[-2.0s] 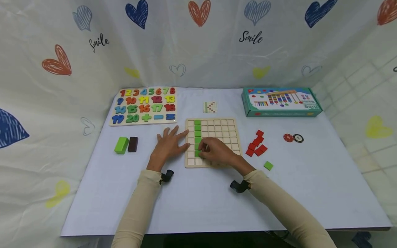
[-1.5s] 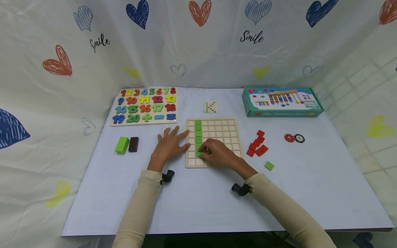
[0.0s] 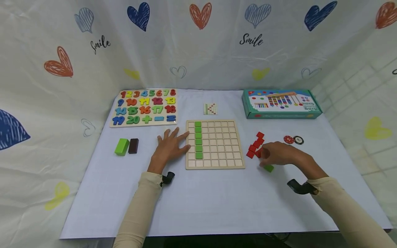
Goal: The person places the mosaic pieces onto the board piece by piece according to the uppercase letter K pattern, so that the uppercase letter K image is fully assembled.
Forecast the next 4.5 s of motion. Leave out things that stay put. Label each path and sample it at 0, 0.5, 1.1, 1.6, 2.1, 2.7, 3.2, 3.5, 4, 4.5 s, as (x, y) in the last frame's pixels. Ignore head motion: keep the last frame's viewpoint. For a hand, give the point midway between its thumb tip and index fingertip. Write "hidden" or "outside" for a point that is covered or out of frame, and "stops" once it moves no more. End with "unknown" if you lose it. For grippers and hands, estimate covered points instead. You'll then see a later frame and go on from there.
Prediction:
green square mosaic tile: (269, 168) (269, 166) (269, 166) (263, 163) (213, 156) (199, 162) stops
right hand: (266, 163) (274, 169) (274, 169) (267, 164) (220, 155) (204, 162) (205, 164) (206, 162) (252, 136) (264, 137)

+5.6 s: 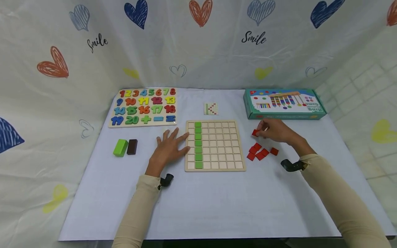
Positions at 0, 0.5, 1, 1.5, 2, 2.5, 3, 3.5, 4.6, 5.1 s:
red square mosaic tile: (256, 133) (227, 124) stops
red square mosaic tile: (274, 152) (274, 152) (274, 152) (274, 152) (274, 152) (274, 152) (274, 151) (268, 144) (269, 145) (259, 137)
right hand: (263, 133) (235, 123) (231, 123) (232, 123) (237, 120) (263, 140) (280, 152) (274, 146) (275, 145) (265, 137)

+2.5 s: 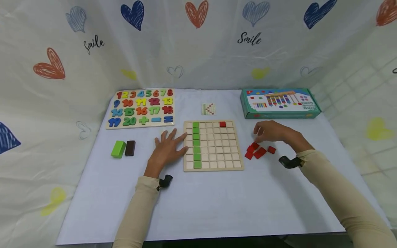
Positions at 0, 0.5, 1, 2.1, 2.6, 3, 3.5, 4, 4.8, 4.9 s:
red square mosaic tile: (271, 150) (270, 148) (265, 143) (266, 143) (255, 135) (231, 130) (216, 130) stops
right hand: (260, 139) (277, 151) (271, 145) (272, 143) (262, 136) (238, 129) (222, 129) (221, 129) (227, 126) (233, 126)

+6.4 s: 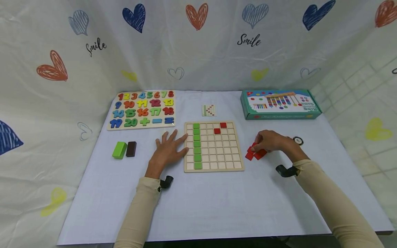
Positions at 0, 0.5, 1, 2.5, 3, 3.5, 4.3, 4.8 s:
red square mosaic tile: (254, 145) (254, 145) (253, 144) (210, 137) stops
right hand: (260, 147) (261, 146) (260, 144) (216, 137) (217, 136) (254, 141) (269, 152) (269, 152)

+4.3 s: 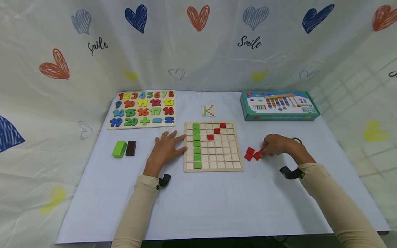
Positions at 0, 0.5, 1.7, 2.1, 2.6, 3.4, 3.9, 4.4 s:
red square mosaic tile: (261, 152) (260, 151) (237, 139) (210, 140) (204, 143) stops
right hand: (268, 153) (268, 153) (242, 140) (217, 139) (208, 143) (209, 143) (232, 133) (255, 153)

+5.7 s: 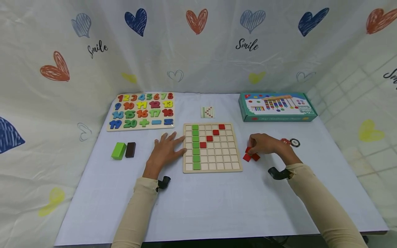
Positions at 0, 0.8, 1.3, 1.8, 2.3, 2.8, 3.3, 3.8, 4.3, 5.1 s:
red square mosaic tile: (248, 149) (218, 147) (211, 150) stops
red square mosaic tile: (247, 158) (247, 158) (247, 158) (247, 158) (247, 158) (247, 158) (247, 158) (249, 152) (249, 147) (244, 144)
right hand: (255, 150) (224, 146) (216, 150) (215, 152) (215, 153) (223, 143) (254, 152) (256, 153) (255, 147) (251, 144)

